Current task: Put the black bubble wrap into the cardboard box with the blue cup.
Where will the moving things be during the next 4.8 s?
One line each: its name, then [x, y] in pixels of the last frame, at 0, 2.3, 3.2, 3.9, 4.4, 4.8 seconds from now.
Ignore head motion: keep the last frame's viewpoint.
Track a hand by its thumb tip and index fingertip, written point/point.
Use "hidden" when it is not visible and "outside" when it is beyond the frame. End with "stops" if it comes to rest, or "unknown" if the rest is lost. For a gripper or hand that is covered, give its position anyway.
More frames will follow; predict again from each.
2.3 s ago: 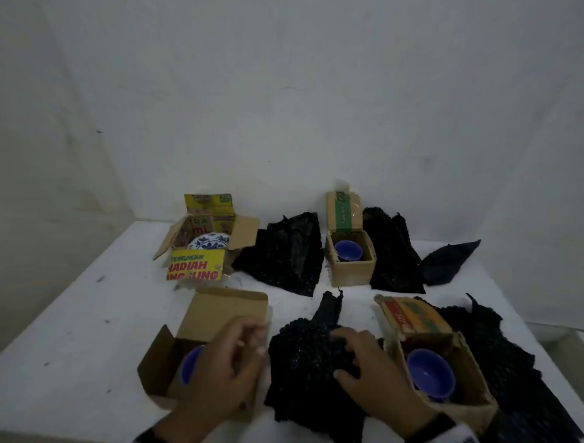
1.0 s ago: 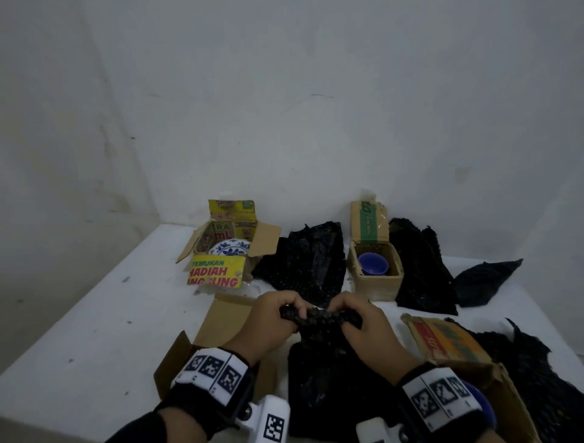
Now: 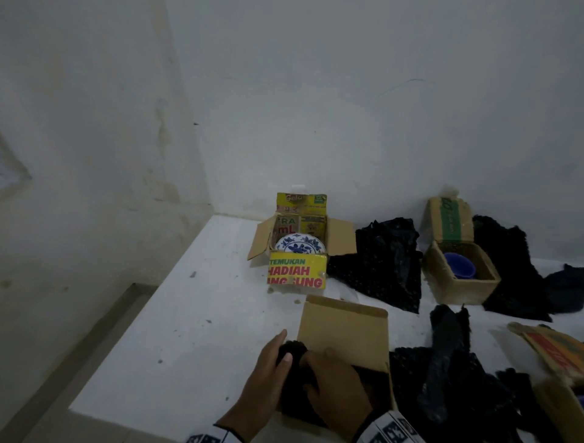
black bubble wrap piece: [297, 370] [302, 394] stops
black bubble wrap strip: [447, 352] [447, 352] [461, 346] [458, 310] [372, 333] [356, 365]

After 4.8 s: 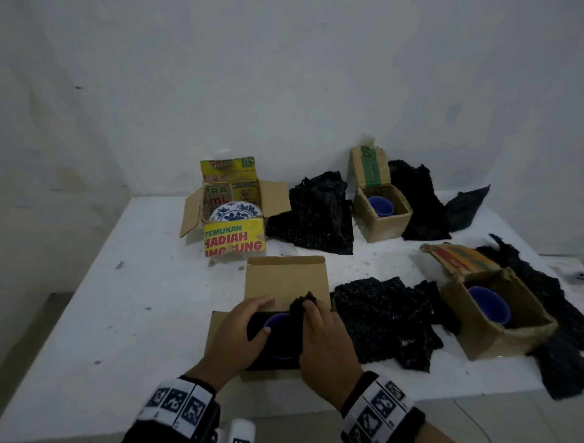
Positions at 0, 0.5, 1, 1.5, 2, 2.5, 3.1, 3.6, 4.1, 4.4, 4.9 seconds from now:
black bubble wrap strip: [301, 309] [300, 308] [298, 289] [309, 310] [307, 314] [318, 317] [321, 324] [322, 322] [345, 340] stops
black bubble wrap scrap: [379, 315] [379, 315] [379, 315] [379, 315] [379, 315] [379, 315] [379, 315] [379, 315] [379, 315] [382, 289] [365, 296]
left hand: [271, 324]/[275, 298] [251, 336]/[240, 308] [247, 332]/[242, 308] [245, 333]/[240, 312] [243, 340]/[238, 310] [246, 332]/[240, 310] [253, 334]/[242, 313] [254, 329]/[243, 313] [333, 303]/[320, 273] [397, 284]/[391, 256] [372, 312]/[368, 279]
right hand: [308, 351]/[304, 323] [305, 339]/[311, 343] [305, 359]/[294, 314] [281, 322]/[300, 336] [287, 350]/[304, 315] [287, 318]/[301, 331] [283, 333]/[307, 315] [285, 331]/[302, 312] [354, 308]/[346, 291] [388, 283]/[385, 262] [383, 297]/[376, 286]

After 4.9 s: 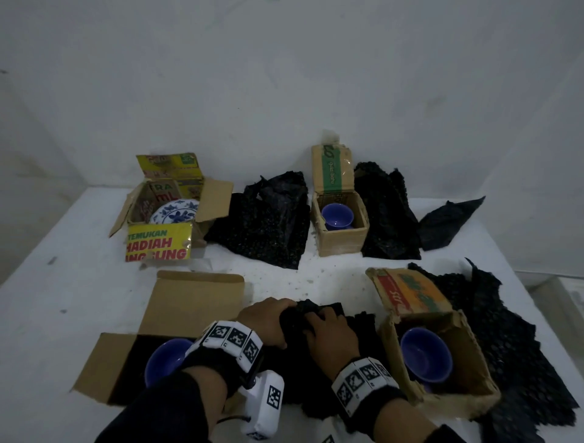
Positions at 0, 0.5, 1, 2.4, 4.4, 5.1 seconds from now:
black bubble wrap scrap: [299, 320] [300, 274] [209, 293] [233, 356] [217, 362] [217, 362]
left hand: [285, 346]/[296, 304] [282, 276]/[299, 267] [172, 301]/[181, 280] [132, 380]/[135, 338] [103, 359]/[125, 340] [108, 357]/[134, 338]
right hand: [306, 328]/[306, 311] [296, 287]/[308, 284] [190, 334]/[196, 298] [158, 394]/[165, 382] [107, 392]/[140, 393] [149, 379]/[166, 355]

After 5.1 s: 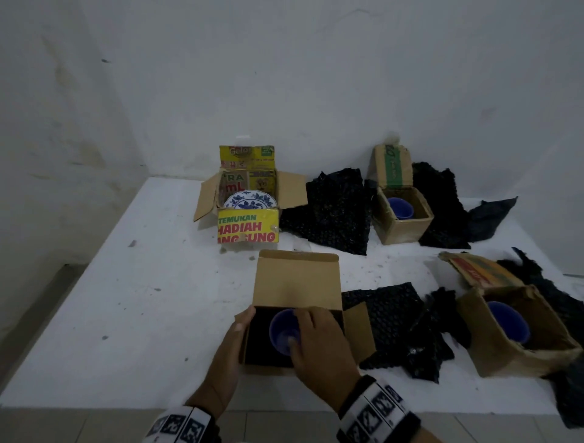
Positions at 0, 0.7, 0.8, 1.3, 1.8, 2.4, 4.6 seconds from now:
black bubble wrap scrap: [425, 352] [425, 352] [425, 352] [430, 329] [436, 258] [326, 300] [328, 319]
left hand: [241, 322]/[254, 307] [405, 295]/[405, 267] [451, 307]/[443, 274] [448, 343]/[412, 298] [397, 269]/[413, 261] [316, 314]/[321, 284] [256, 312]/[260, 299]
right hand: [288, 339]/[289, 321] [418, 295]/[399, 287] [420, 309]/[407, 288] [432, 312]/[420, 300] [451, 257]/[458, 249] [348, 328]/[348, 311] [295, 331]/[304, 300]

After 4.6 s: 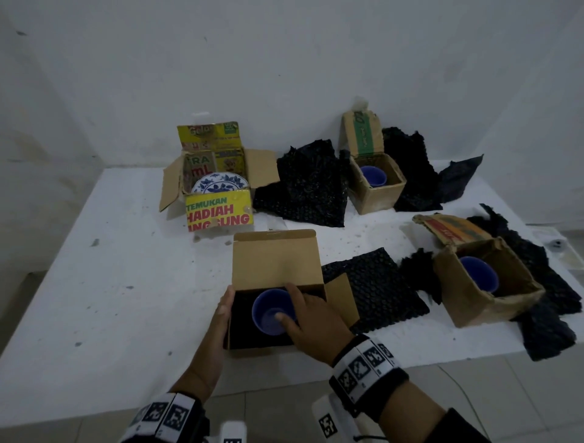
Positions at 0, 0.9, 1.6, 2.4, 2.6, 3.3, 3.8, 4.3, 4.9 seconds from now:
black bubble wrap scrap: [310, 294] [326, 318] hidden hidden hidden hidden hidden hidden hidden
small black bubble wrap scrap: [420, 272] [409, 286] [413, 235] [270, 291] [258, 298] [241, 311] [237, 318] stops
left hand: [233, 298]/[238, 284] [426, 290]/[414, 254] [416, 237]/[420, 234] [237, 296]/[264, 288] [231, 313]/[250, 300] unknown
right hand: [277, 311]/[285, 279] [416, 275]/[411, 263] [426, 231]/[428, 229] [298, 280]/[283, 280] [276, 283]/[264, 282] [247, 323]/[263, 323] [226, 344]/[255, 334] [231, 343]/[249, 332] [243, 346]/[243, 333]

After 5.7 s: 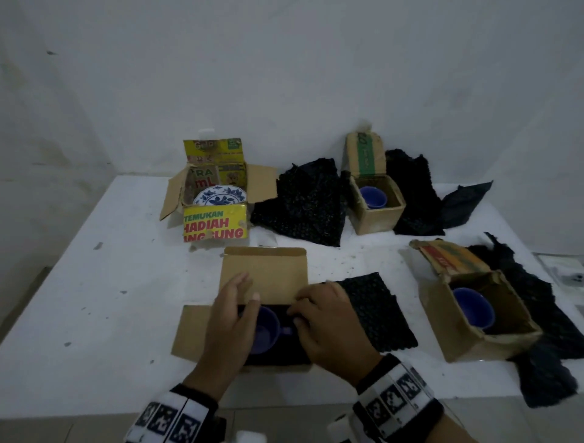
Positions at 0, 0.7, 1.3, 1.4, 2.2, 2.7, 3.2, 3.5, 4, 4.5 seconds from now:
small black bubble wrap scrap: [228, 332] [243, 334] [243, 334] [243, 334] hidden hidden hidden hidden hidden hidden
square black bubble wrap sheet: [376, 311] [359, 312] [403, 301] [419, 288] [271, 291] [245, 318] [252, 319] [251, 324] [246, 320] [244, 320]
left hand: [258, 292]/[252, 271] [356, 330]/[344, 314] [381, 323]/[386, 288] [395, 312]/[408, 276] [230, 309]/[224, 271] [225, 336]/[216, 292] [224, 323]/[201, 290] [201, 318]/[213, 308] [193, 311]/[213, 301] [190, 313]/[213, 306]
right hand: [297, 319]/[291, 316] [385, 321]/[398, 308] [423, 298]/[426, 291] [433, 289]/[436, 282] [309, 298]/[322, 249] [282, 326]/[274, 298] [250, 345]/[272, 322] [246, 348]/[269, 319] [244, 354]/[265, 310] [234, 353]/[248, 302]

